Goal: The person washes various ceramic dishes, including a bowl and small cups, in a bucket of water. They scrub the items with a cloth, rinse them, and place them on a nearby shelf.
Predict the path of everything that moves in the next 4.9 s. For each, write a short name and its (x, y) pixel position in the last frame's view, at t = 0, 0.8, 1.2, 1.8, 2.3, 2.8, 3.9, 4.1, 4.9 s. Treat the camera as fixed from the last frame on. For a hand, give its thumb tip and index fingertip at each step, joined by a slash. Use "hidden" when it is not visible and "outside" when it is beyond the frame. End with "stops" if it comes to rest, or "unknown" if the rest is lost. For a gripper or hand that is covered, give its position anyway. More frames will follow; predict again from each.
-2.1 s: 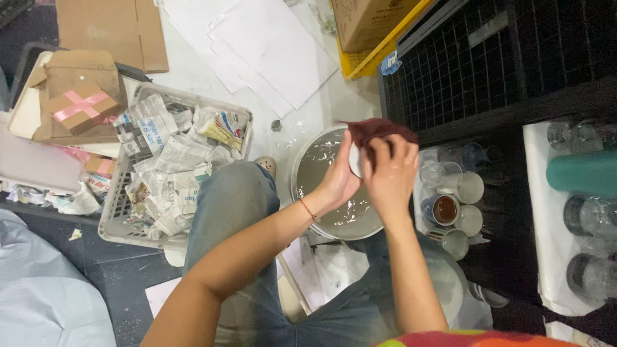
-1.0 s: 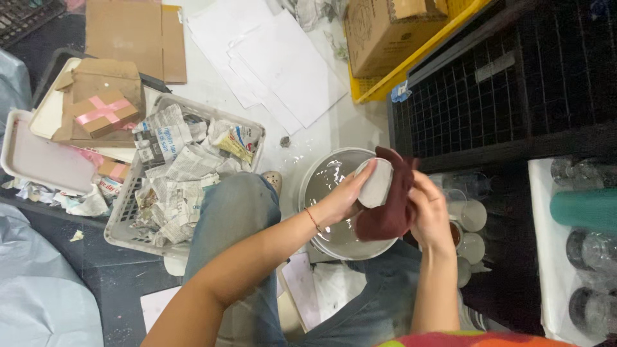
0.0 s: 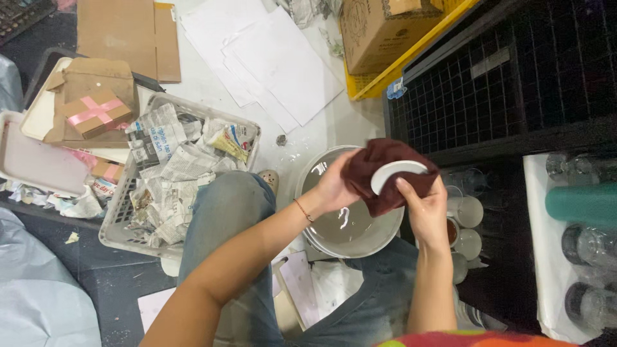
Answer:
maroon cloth: (384, 172) (366, 186) (373, 187) (376, 185) (373, 187) (390, 153) outside outside (376, 322)
small white ceramic dish: (397, 174) (382, 163) (385, 166) (388, 166) (379, 157) (363, 163) (405, 264) (420, 324) (425, 341)
left hand: (358, 152)/(388, 157) (375, 166)/(376, 152) (372, 163)/(376, 151) (371, 165)/(374, 153) (365, 159)/(365, 158) (351, 141)/(369, 136) (416, 257)/(418, 249) (432, 332)/(423, 305) (427, 337)/(427, 319)
right hand: (402, 182)/(405, 169) (383, 175)/(385, 171) (383, 173)/(386, 166) (385, 174)/(386, 166) (389, 166)/(384, 168) (376, 179)/(383, 171) outside outside (420, 340)/(415, 330)

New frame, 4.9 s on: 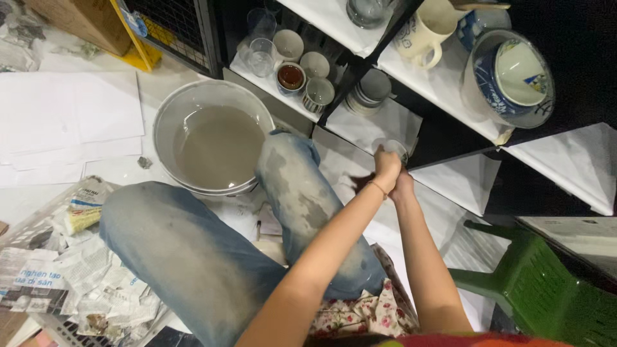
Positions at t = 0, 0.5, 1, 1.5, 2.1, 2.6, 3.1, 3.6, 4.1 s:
maroon cloth: (364, 181) (371, 168) (408, 151) (380, 137) (397, 141) stops
small white ceramic dish: (391, 151) (416, 137) stops
blue-and-white patterned ceramic lid: (375, 85) (375, 85) (375, 85) (375, 85) (375, 85) (400, 140) (203, 133) (224, 140) (220, 137)
left hand: (393, 148)/(385, 138) (387, 150)/(386, 139) (407, 136)/(391, 140) (396, 153)/(388, 137) (387, 130)/(383, 115) (418, 124)/(422, 123) (220, 115)/(233, 105) (232, 140)/(227, 138) (224, 142)/(241, 142)
right hand: (398, 155)/(390, 154) (404, 151)/(396, 149) (428, 123)/(425, 121) (390, 112)/(401, 95) (404, 111)/(407, 108) (411, 165)/(415, 159) (242, 144)/(262, 115) (241, 134)/(248, 141) (235, 144)/(242, 134)

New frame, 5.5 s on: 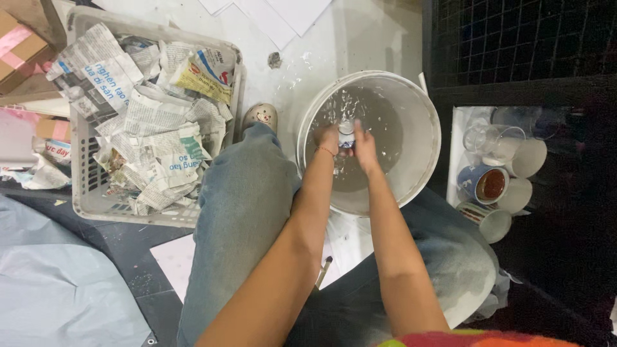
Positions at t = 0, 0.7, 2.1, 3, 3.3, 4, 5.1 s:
maroon cloth: hidden hidden hidden outside outside outside (420, 335)
blue-and-white patterned ceramic lid: (346, 135) (346, 136) (446, 229) outside outside outside outside
left hand: (340, 116)/(339, 120) (341, 115)/(339, 125) (461, 229)/(457, 189) (493, 340)/(496, 337) outside outside/(499, 346) (426, 342)/(482, 307)
right hand: (353, 124)/(351, 130) (351, 128)/(348, 130) outside/(519, 343) outside outside outside outside

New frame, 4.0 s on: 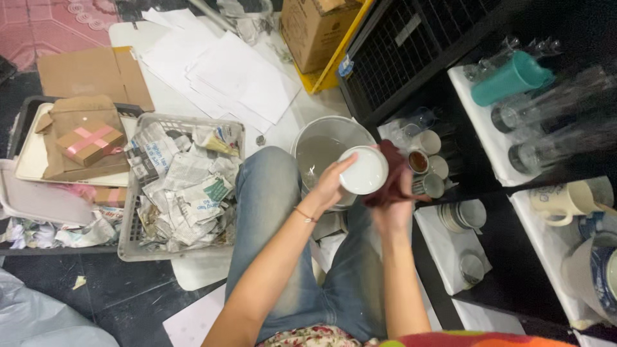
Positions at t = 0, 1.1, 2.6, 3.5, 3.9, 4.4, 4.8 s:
maroon cloth: (390, 178) (351, 187) (363, 180) (357, 155) (365, 166) (365, 192) (346, 212)
blue-and-white patterned ceramic lid: (363, 170) (356, 169) (355, 160) (353, 156) (351, 160) (349, 161) (347, 150)
left hand: (352, 154)/(369, 148) (344, 162)/(365, 151) (346, 149)/(364, 139) (343, 151)/(363, 152) (335, 149)/(356, 143) (330, 145)/(355, 137) (324, 134)/(348, 127)
right hand: (412, 174)/(395, 155) (340, 204)/(345, 185) (347, 182)/(367, 164) (353, 140)/(360, 135) (371, 156)/(374, 149) (370, 174)/(351, 162) (356, 195)/(351, 191)

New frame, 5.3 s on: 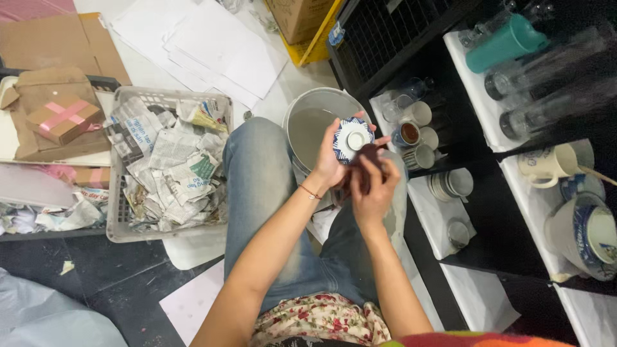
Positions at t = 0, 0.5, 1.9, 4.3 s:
maroon cloth: (364, 164) (372, 194) hidden hidden
blue-and-white patterned ceramic lid: (353, 140) (374, 168) (437, 256) hidden
left hand: (338, 123)/(364, 118) (370, 159)/(387, 157) (430, 242)/(426, 250) (427, 239)/(411, 229)
right hand: (356, 168)/(364, 154) (373, 189)/(383, 182) (435, 260)/(422, 249) unknown

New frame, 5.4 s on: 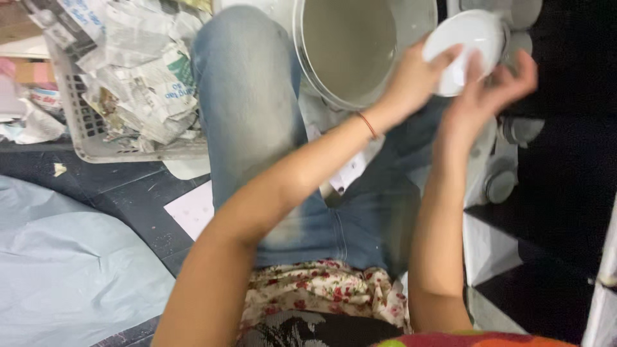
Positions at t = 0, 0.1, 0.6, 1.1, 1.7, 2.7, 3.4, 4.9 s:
white ceramic saucer: (464, 50) (422, 42) (350, 47) (333, 24) (325, 36) (336, 39) (336, 36) (378, 34)
left hand: (456, 54)/(452, 47) (426, 40)/(417, 39) (345, 42)/(342, 38) (323, 14)/(331, 25) (323, 30)/(331, 44) (333, 15)/(340, 30) (329, 30)/(333, 36) (366, 42)/(365, 27)
right hand: (473, 70)/(502, 61) (436, 26)/(450, 18) (361, 40)/(356, 42) (334, 44)/(333, 31) (337, 55)/(332, 40) (343, 42)/(342, 43) (342, 55)/(337, 44) (370, 106)/(378, 78)

